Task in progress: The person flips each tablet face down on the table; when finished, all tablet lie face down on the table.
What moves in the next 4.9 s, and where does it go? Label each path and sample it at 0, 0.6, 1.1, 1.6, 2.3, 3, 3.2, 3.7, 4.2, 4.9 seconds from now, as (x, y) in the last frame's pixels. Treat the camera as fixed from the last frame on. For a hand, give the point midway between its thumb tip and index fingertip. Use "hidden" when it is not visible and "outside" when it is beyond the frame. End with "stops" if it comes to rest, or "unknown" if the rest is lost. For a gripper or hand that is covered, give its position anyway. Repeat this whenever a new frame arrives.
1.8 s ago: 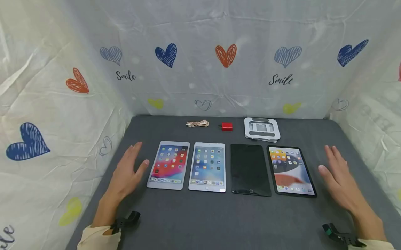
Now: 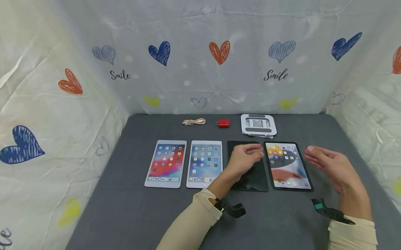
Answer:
gray tablet with thin black bezel: (288, 166) (288, 166) (293, 166) (306, 166) (299, 160) (284, 159) (277, 158) (273, 163) (283, 165) (287, 167)
left hand: (262, 149) (270, 160) (277, 159) (283, 159) (291, 140) (274, 134) (266, 134) (257, 140) (263, 145) (264, 148)
right hand: (306, 149) (309, 159) (313, 158) unknown

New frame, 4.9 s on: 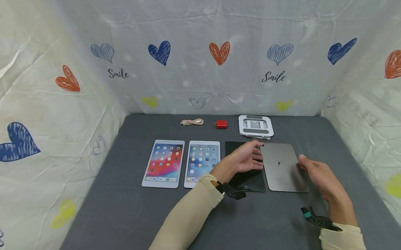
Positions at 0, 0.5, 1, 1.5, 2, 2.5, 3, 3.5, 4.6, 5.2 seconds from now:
black tablet with dark gray back: (244, 167) (244, 167) (244, 167) (244, 167) (247, 165) (263, 165) (257, 164) (246, 161) (227, 163) (238, 167)
left hand: (262, 149) (242, 147) (223, 152) (223, 154) (224, 154) (241, 154) (255, 143) (242, 139) (213, 143) (220, 147)
right hand: (301, 157) (288, 156) (271, 158) (263, 158) (261, 155) (277, 153) (271, 146) (253, 143) (243, 157) (256, 158)

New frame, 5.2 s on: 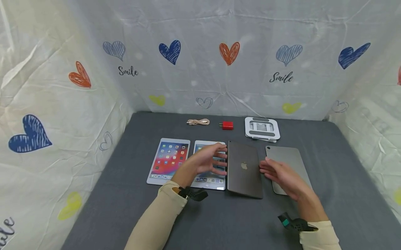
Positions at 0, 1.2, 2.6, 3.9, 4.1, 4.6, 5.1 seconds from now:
white and gold tablet with blue wallpaper: (209, 165) (209, 165) (208, 164) (232, 161) (229, 161) (224, 159) (215, 157)
left hand: (226, 148) (215, 150) (189, 153) (228, 143) (228, 141) (219, 139) (202, 137)
right hand: (261, 161) (251, 156) (228, 158) (244, 145) (239, 144) (230, 143) (225, 150)

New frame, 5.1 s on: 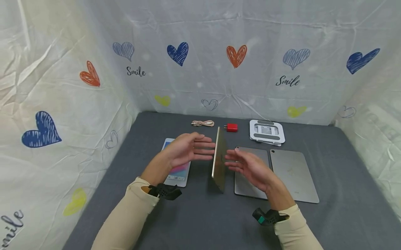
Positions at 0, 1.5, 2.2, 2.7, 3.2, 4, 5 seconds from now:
white and gold tablet with blue wallpaper: (219, 158) (215, 167) stops
white and gold tablet with red wallpaper: (173, 162) (173, 162) (173, 162) (173, 162) (173, 162) (183, 162) (193, 158)
left hand: (207, 138) (199, 151) (173, 147) (148, 147) (153, 150) (167, 152) (188, 137)
right hand: (230, 152) (232, 162) (215, 154) (195, 154) (192, 154) (200, 150) (199, 142)

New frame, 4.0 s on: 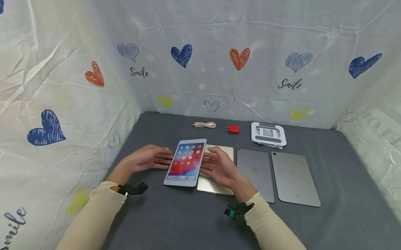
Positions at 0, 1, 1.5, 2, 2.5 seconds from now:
white and gold tablet with red wallpaper: (185, 162) (196, 159) (186, 157) (180, 156) (176, 162)
left hand: (169, 152) (191, 138) (180, 134) (167, 134) (161, 143)
right hand: (202, 151) (201, 143) (192, 143) (194, 151) (196, 158)

